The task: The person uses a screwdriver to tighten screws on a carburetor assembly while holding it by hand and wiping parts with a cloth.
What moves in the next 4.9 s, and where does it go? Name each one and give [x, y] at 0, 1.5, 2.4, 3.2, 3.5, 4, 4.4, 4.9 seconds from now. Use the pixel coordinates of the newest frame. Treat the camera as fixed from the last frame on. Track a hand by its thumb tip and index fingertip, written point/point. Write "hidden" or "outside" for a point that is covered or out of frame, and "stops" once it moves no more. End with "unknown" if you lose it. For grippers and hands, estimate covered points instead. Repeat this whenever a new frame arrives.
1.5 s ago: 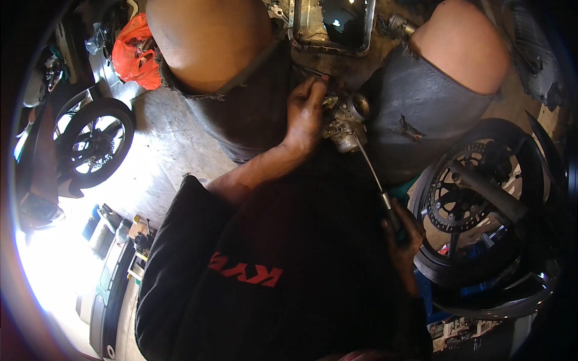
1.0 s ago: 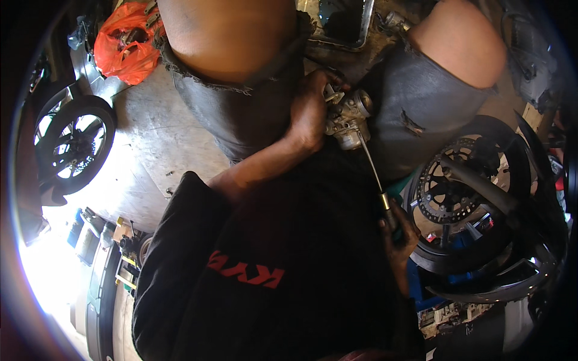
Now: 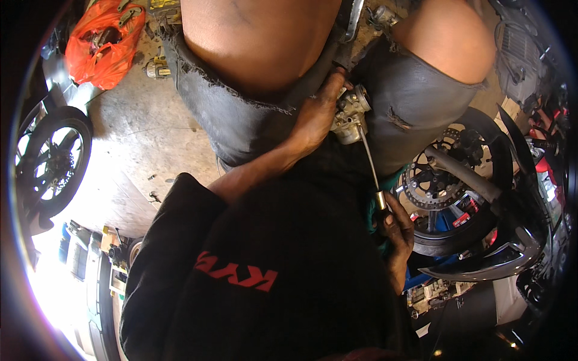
long dark-handled screwdriver: [379, 190] [390, 184] [387, 186] [382, 186] [386, 185] [387, 182] [385, 182] [456, 202]
left hand: [340, 72]/[343, 76] [337, 69]/[350, 82] [335, 72]/[347, 85] [335, 75]/[344, 79] [333, 72]/[344, 75] [330, 72]/[340, 74] [330, 70]/[340, 73] [320, 57]/[338, 62]
right hand: [387, 216]/[384, 196] [412, 214]/[406, 190] [415, 214]/[401, 191] [407, 203]/[390, 198] [392, 211]/[398, 202] [419, 208]/[399, 191] [382, 205]/[397, 193] [432, 228]/[428, 196]

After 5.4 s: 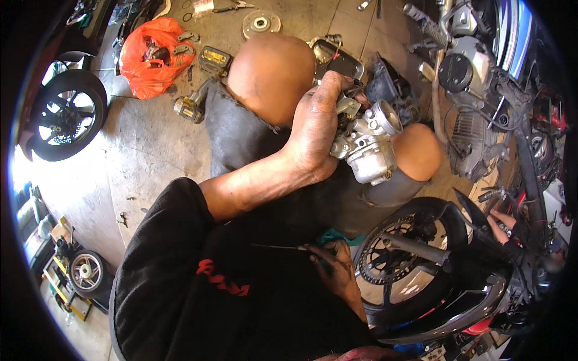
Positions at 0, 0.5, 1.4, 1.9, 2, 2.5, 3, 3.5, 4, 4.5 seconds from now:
silver carburetor: [366, 142] [385, 124] [372, 109] [374, 110] [373, 110] [376, 121] [380, 125] [377, 120] stops
long dark-handled screwdriver: [299, 248] [302, 230] [414, 201] [409, 202] [408, 202] [397, 210] [399, 214] [407, 212] [402, 212] [400, 208]
left hand: [341, 77]/[358, 89] [356, 58]/[375, 70] [337, 44]/[358, 55] [347, 51]/[365, 66] [351, 54]/[366, 70] [369, 70]/[378, 90] [374, 74]/[382, 93] [368, 68]/[381, 84] stops
right hand: [315, 263]/[310, 246] [331, 253]/[328, 233] [425, 246]/[431, 231] [421, 246]/[424, 231] [419, 248]/[422, 233] [410, 245]/[403, 226] [387, 239]/[400, 242] [418, 256]/[415, 244] [398, 249]/[412, 245] [395, 247]/[406, 248]

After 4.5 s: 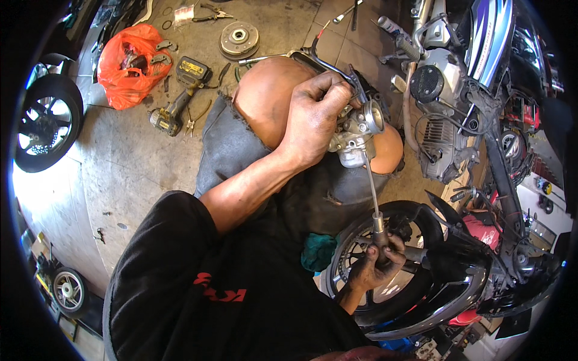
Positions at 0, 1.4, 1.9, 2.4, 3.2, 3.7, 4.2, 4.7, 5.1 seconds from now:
long dark-handled screwdriver: [377, 213] [375, 211] [383, 209] [383, 210] [379, 209] [376, 207] [377, 202] [375, 202] [378, 174]
right hand: [375, 249]/[385, 249] [375, 242]/[392, 237] [409, 254]/[407, 234] [380, 248]/[395, 248] [386, 239]/[397, 225] [371, 226]/[391, 212] [374, 211]/[388, 198] [368, 195]/[371, 186] [367, 161]/[379, 150]

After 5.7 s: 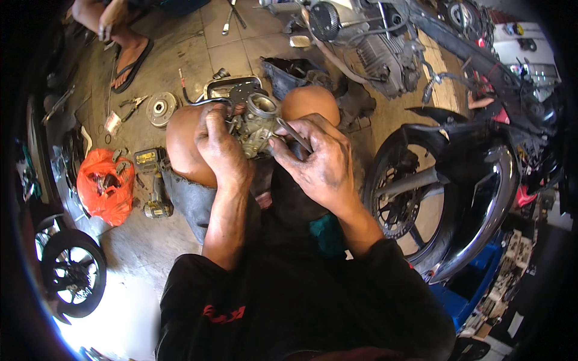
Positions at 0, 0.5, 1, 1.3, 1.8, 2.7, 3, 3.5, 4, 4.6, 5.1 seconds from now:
silver carburetor: [255, 125] [245, 125] [241, 126] [261, 127] [252, 130] [255, 117] [251, 112] [259, 89] [255, 96] [254, 98] [250, 100]
long dark-handled screwdriver: [299, 138] [272, 143] [272, 132] [377, 128] [352, 143] [362, 173] [366, 190] [365, 206] [451, 112] [477, 54] [335, 157]
teal cloth: [327, 235] [327, 235] [327, 235] [327, 235] [327, 235] [327, 235] [327, 235] [336, 226] [377, 131] [389, 94] [316, 122]
small brass screw: [272, 136] [301, 129] [327, 123] [342, 120] hidden hidden hidden hidden hidden hidden hidden
left hand: [211, 109]/[226, 104] [199, 109]/[215, 105] [197, 110]/[216, 102] [207, 106]/[220, 101] [199, 107]/[212, 106] [205, 94]/[245, 80] [208, 94]/[246, 80] [227, 100]/[242, 82] [215, 101]/[236, 85] [219, 100]/[241, 85] [219, 100]/[236, 84]
right hand: [279, 144]/[289, 128] [275, 149]/[282, 131] [276, 144]/[287, 129] [343, 127]/[343, 123] [342, 143]/[343, 143] [337, 178]/[332, 177] [363, 201]/[354, 195] [349, 221]/[354, 208] [410, 123]/[413, 105] [445, 44]/[447, 40] [331, 171]/[328, 143]

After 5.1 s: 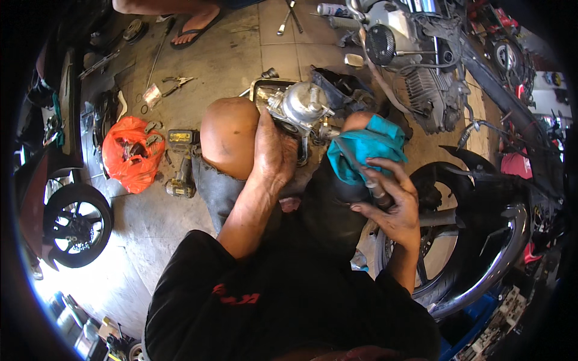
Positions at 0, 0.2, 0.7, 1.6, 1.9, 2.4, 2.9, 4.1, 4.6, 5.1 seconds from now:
silver carburetor: [301, 109] [303, 108] [303, 108] [321, 113] [307, 113] [311, 126] [314, 129] [326, 124] [328, 135] [327, 136]
long dark-handled screwdriver: [370, 183] [455, 154] [377, 125] [387, 170] [381, 176] [406, 173] [439, 209] [380, 185] [453, 128] [424, 178]
teal cloth: [365, 150] [350, 199] [350, 199] [350, 199] [350, 199] [350, 199] [350, 199] [350, 199] [350, 199] [369, 172]
left hand: [271, 101]/[290, 90] [274, 102]/[292, 90] [273, 101]/[292, 90] [280, 100]/[300, 96] [270, 98]/[295, 90] [266, 105]/[296, 97] [270, 107]/[298, 102] [292, 97]/[300, 101] [299, 102]/[316, 104] [298, 104]/[314, 106]
right hand: [363, 195]/[367, 169] [423, 179]/[434, 147] [372, 146]/[391, 132] [376, 191]/[394, 176] [371, 199]/[393, 177] [394, 201]/[408, 187] [414, 217]/[425, 192] [392, 216]/[383, 187] [443, 156]/[443, 138] [389, 187]/[409, 182]

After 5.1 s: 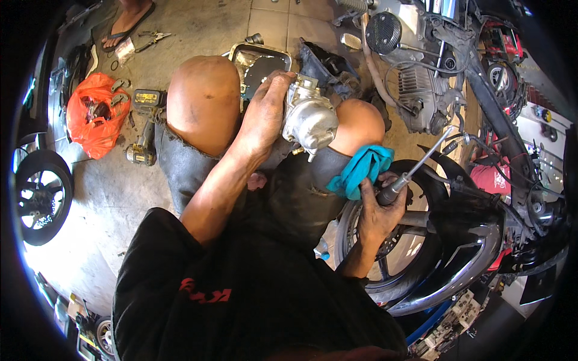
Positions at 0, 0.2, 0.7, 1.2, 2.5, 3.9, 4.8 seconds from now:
long dark-handled screwdriver: [406, 178] [448, 210] [513, 202] [492, 301] [372, 142] [367, 178] [393, 198]
teal cloth: [361, 171] [384, 193] [414, 198] [398, 168] [323, 168] [343, 166] [357, 173]
right hand: [368, 181]/[390, 179] [402, 188]/[415, 198] [475, 185]/[484, 192] [464, 259]/[476, 258] [349, 170]/[368, 154] [358, 204]/[369, 209] [367, 203]/[394, 203]

